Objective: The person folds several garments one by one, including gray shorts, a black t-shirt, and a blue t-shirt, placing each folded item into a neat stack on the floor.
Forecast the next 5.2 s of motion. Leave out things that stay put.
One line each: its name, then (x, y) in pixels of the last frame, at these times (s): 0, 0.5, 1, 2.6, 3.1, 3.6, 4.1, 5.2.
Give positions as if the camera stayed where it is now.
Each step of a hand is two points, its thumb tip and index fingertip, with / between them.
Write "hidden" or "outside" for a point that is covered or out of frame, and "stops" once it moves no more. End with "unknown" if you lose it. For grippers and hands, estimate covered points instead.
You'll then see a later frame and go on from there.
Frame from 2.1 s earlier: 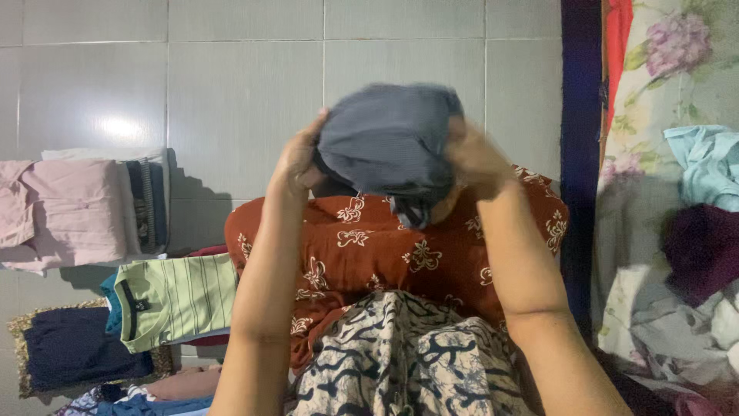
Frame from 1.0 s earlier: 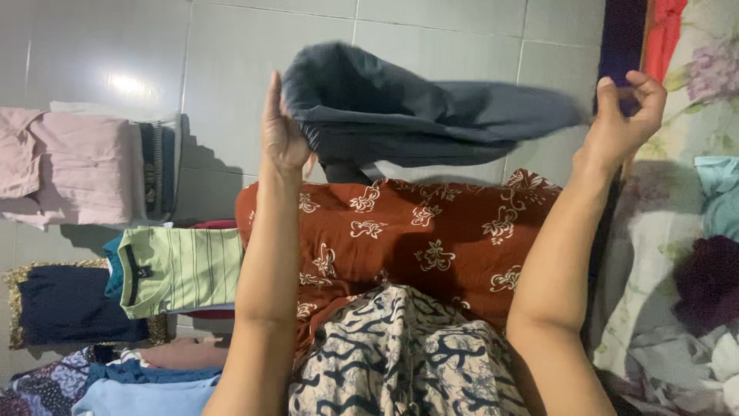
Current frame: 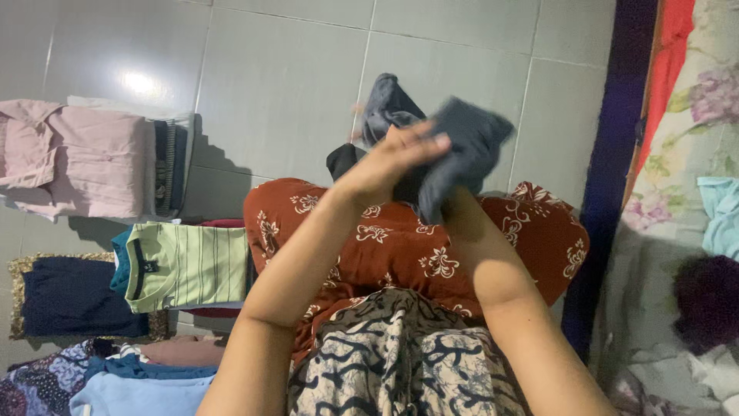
gray shorts: (445, 141) (433, 98) hidden (521, 107) (420, 141) (414, 163) (415, 170) (384, 165)
left hand: (437, 137)/(435, 122) (347, 36)/(350, 21) (421, 98)/(405, 67) (382, 135)/(371, 117) (394, 182)/(383, 154) (409, 181)/(394, 151) (456, 190)/(447, 160) (379, 210)/(409, 206)
right hand: (392, 156)/(389, 154) (598, 66)/(627, 52) (430, 131)/(445, 105) (432, 19)/(428, 2) (407, 152)/(426, 127) (457, 187)/(486, 180) (458, 209)/(475, 196) (394, 183)/(412, 157)

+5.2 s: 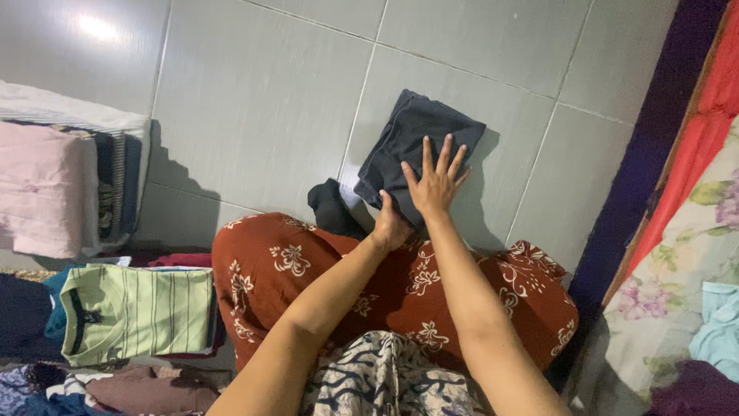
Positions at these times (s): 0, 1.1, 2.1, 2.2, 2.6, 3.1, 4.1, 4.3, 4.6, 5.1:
gray shorts: (420, 156) (83, 190) (208, 122) (192, 133) stops
black t-shirt with yellow print: hidden hidden hidden hidden outside outside outside outside (647, 103) (476, 22)
left hand: (381, 190)/(414, 189) (119, 136)/(175, 106) (290, 143)/(277, 94) (308, 135)/(296, 86) (483, 184)/(499, 151) (535, 225)/(548, 191) (569, 248)/(585, 207) (585, 217)/(615, 134) (440, 56)/(481, 6) outside
right hand: (405, 163)/(431, 136) (278, 161)/(249, 169) (379, 155)/(370, 134) (378, 159)/(370, 139) (477, 158)/(476, 155) (586, 218)/(597, 211) unknown

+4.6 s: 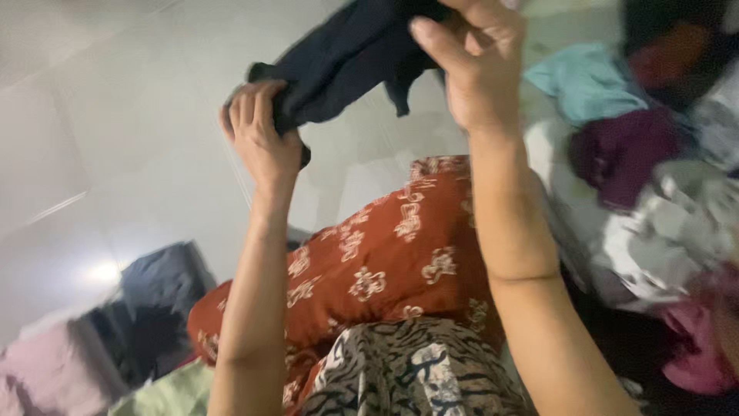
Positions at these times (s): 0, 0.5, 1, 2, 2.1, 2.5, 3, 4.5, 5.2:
black t-shirt with yellow print: (352, 58) (260, 95) (292, 148) (303, 152) (319, 162) (334, 159) (366, 146) (353, 180) (361, 141)
left hand: (285, 121)/(271, 80) (207, 119)/(192, 77) (285, 189)/(275, 168) (351, 179)/(347, 178) (384, 183)/(368, 175) (342, 189)/(326, 156) (387, 199)/(366, 158) (303, 137)/(315, 137) (331, 168)/(325, 156)
right hand: (415, 33)/(425, 1) (391, 37)/(378, 17) (373, 194)/(369, 196) (367, 185)/(365, 182) (370, 182)/(368, 181) (377, 158)/(373, 158) (382, 145)/(373, 144) (395, 108)/(378, 109) (349, 111)/(328, 118)

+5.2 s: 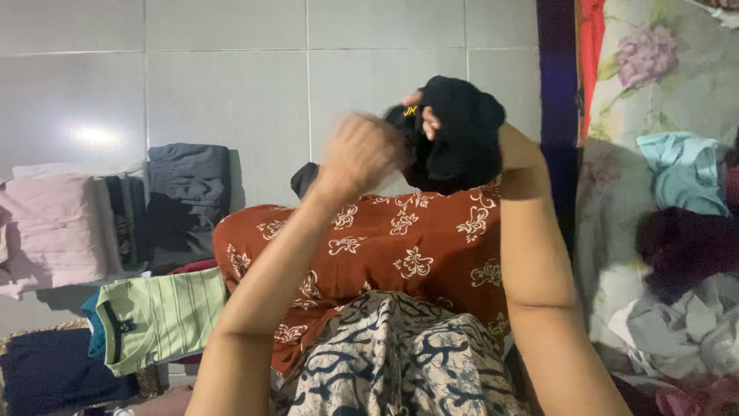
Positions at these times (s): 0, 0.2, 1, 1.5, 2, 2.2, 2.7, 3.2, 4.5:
black t-shirt with yellow print: (453, 136) (450, 126) (348, 96) (364, 96) (380, 111) (394, 104) (370, 98) (411, 93) (489, 90)
left hand: (394, 149)/(394, 135) (414, 180)/(417, 137) (366, 73)/(337, 26) (358, 85)/(330, 34) (358, 94)/(322, 42) (335, 76)/(312, 49) (382, 91)/(337, 47) (360, 118)/(345, 91) (374, 111)/(372, 87)
right hand: (443, 101)/(416, 98) (455, 92)/(439, 85) (388, 141)/(397, 93) (437, 96)/(425, 88) (415, 98)/(402, 69) (492, 82)/(486, 42) (476, 108)/(491, 69) (513, 9)/outside outside

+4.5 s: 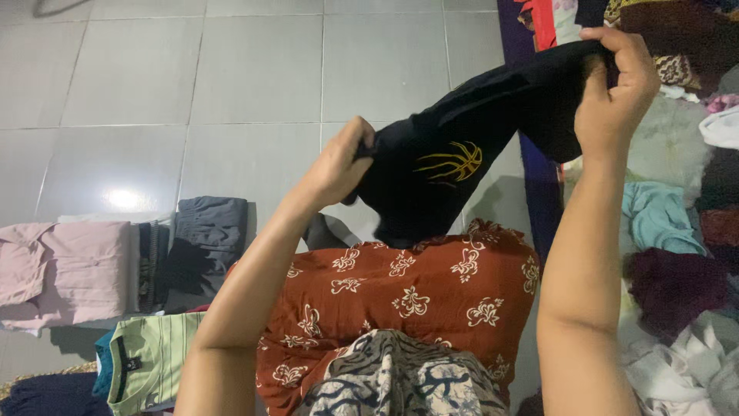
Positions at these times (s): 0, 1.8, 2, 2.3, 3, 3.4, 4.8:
black t-shirt with yellow print: (456, 144) (390, 139) (394, 142) (442, 126) (375, 177) (374, 193) (391, 224)
left hand: (367, 160)/(365, 141) (283, 80)/(298, 78) (286, 76)/(293, 76) (298, 84)/(301, 84) (306, 219)/(294, 204) (303, 243)/(283, 238) (350, 213)/(338, 192)
right hand: (594, 64)/(584, 44) (528, 110)/(521, 96) (562, 82)/(559, 70) (588, 101)/(595, 93) (367, 267)/(365, 251) (459, 239)/(465, 245) (453, 179)/(460, 172)

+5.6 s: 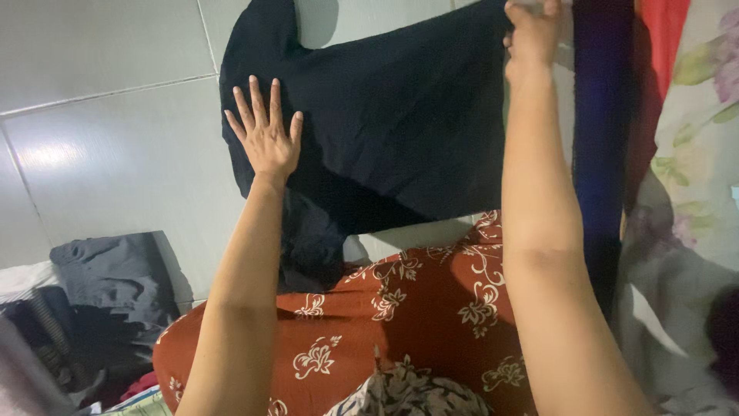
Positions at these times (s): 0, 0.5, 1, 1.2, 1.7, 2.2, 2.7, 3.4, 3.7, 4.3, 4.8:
black t-shirt with yellow print: (375, 133) (365, 129) (350, 144) (350, 142) (353, 145) (353, 145) (356, 129) (361, 133) (358, 136) (348, 146) (353, 132)
left hand: (300, 112)/(274, 81) (305, 122)/(279, 87) (249, 157)/(247, 164) (257, 153)/(255, 162) (330, 183)/(307, 139) (322, 206)/(296, 139) (281, 195)/(294, 184) (298, 217)/(302, 187) (292, 213)/(297, 198) (273, 203)/(278, 183) (266, 146)/(254, 145)
right hand: (511, 3)/outside (425, 62)/(447, 22) (436, 125)/(458, 92) (438, 124)/(458, 92) (442, 124)/(464, 92) (455, 136)/(473, 103) (482, 164)/(496, 163) (478, 159)/(477, 135) (483, 156)/(476, 141) (480, 169)/(479, 155) (474, 125)/(488, 103)

